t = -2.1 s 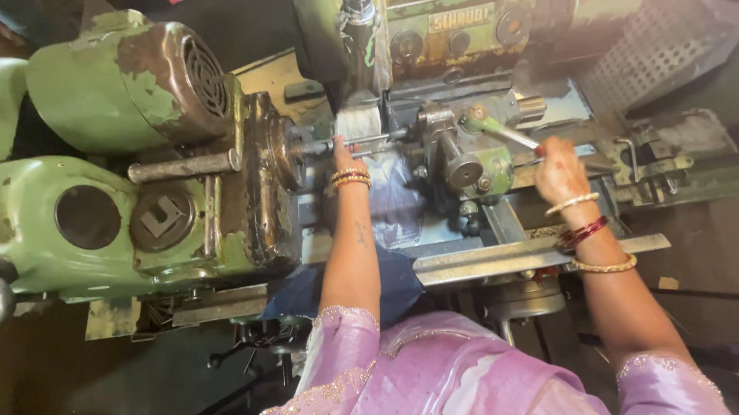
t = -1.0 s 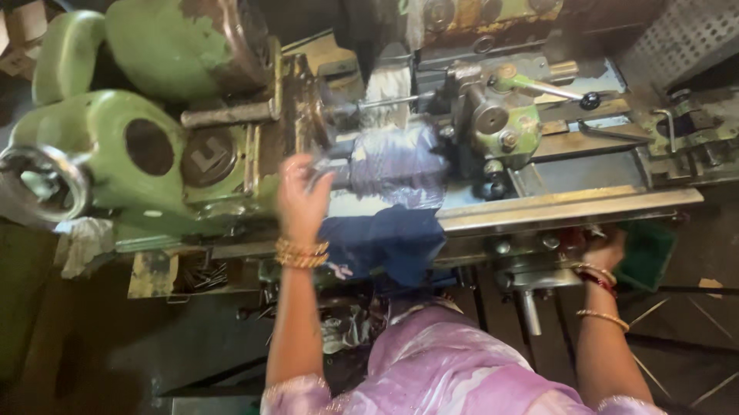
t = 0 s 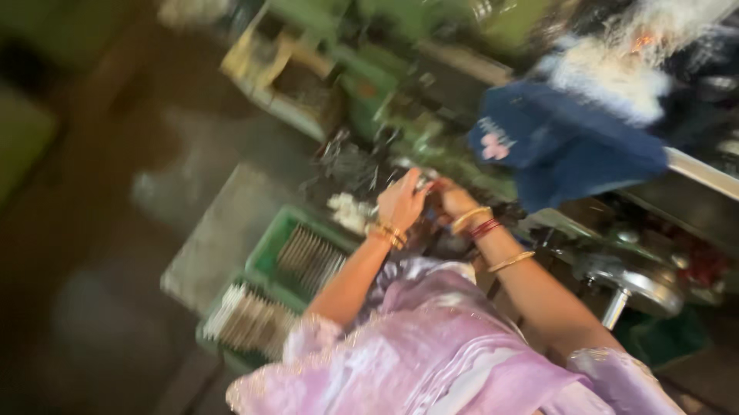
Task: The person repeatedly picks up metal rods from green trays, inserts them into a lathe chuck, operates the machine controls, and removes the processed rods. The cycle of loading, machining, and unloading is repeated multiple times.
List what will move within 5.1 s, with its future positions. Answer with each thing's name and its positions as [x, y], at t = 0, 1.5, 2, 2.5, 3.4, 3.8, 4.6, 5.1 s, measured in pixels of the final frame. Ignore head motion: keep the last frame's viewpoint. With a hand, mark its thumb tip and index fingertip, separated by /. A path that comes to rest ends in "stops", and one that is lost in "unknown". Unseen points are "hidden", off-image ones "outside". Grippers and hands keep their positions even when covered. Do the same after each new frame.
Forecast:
thin steel rod: hidden hidden [327, 340] [350, 303] [410, 205] hidden hidden hidden
small metal drive dog clamp: [420, 179] [539, 189] [500, 168] [473, 183] [418, 171] [423, 179] [385, 193] [327, 213]
left hand: [430, 185]/[420, 174] [281, 317]/[283, 310] [330, 349]/[336, 337] [320, 265]/[313, 256] [419, 181]/[419, 162] [433, 190]/[430, 178] [403, 185]/[380, 192] [350, 198]/[340, 209]
right hand: [436, 178]/[425, 190] [546, 191]/[543, 197] [510, 172]/[505, 177] [476, 185]/[474, 194] [446, 181]/[445, 176] [427, 181]/[425, 196] [491, 168]/[476, 178] [540, 188]/[531, 194]

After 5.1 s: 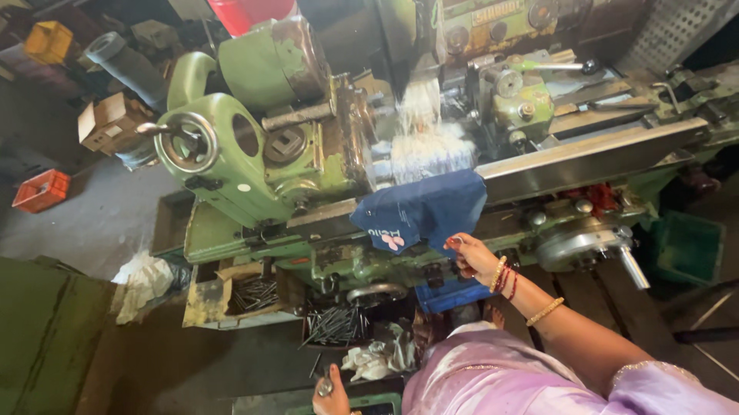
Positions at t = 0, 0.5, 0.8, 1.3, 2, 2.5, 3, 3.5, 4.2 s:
thin steel rod: hidden [426, 101] [426, 101] [426, 101] [438, 100] [437, 102] [437, 102] [439, 107] [436, 122]
thin steel rod: hidden hidden hidden [401, 105] hidden hidden hidden [438, 96] [432, 108]
small metal drive dog clamp: [323, 386] [321, 390] [351, 338] [381, 229] [416, 99] [414, 99] [414, 99] [411, 95] [406, 108]
left hand: [332, 358]/[332, 374] [330, 364]/[331, 384] [362, 320]/[360, 330] [423, 89]/[418, 107] [420, 88]/[423, 97] [419, 87]/[416, 101] [419, 88]/[416, 101] [412, 85]/[415, 92] [405, 96]/[411, 106]
right hand: [450, 241]/[450, 249] [454, 261]/[453, 270] [464, 256]/[464, 265] [534, 66]/[529, 60] [586, 70]/[583, 63] [588, 73]/[585, 65] [588, 70]/[585, 63] [583, 70]/[580, 70] [592, 63]/[586, 59]

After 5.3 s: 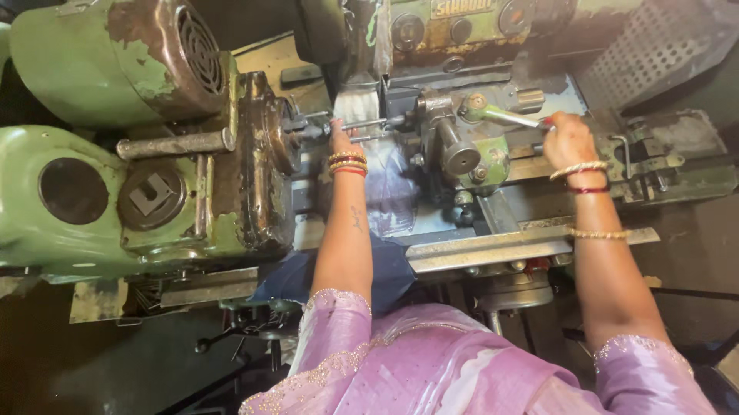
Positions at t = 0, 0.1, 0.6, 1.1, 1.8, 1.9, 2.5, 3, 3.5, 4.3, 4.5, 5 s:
thin steel rod: [365, 138] [367, 137] [365, 138] [364, 138] [362, 140] [364, 140] [306, 191] [228, 259] [280, 371] outside outside outside
small metal drive dog clamp: hidden hidden hidden hidden hidden hidden hidden [210, 262] [258, 372] outside [250, 367] [309, 337]
left hand: [331, 112]/[340, 113] [331, 111]/[339, 113] [327, 109]/[335, 109] [324, 111]/[336, 110] [326, 112]/[336, 113] [325, 113]/[336, 112] [394, 142]/[380, 138] [236, 260]/[209, 252] [268, 371]/[255, 368] outside/[226, 413] outside outside
right hand: [551, 131]/[548, 124] [544, 143]/[545, 138] [552, 151]/[545, 125] [567, 116]/[559, 101] [545, 147]/[539, 134] [558, 148]/[545, 122] [596, 235]/[587, 228] [504, 280]/[509, 275] [301, 347]/[293, 348] [247, 398]/[243, 404] [265, 357]/[260, 359] [321, 326]/[323, 329]

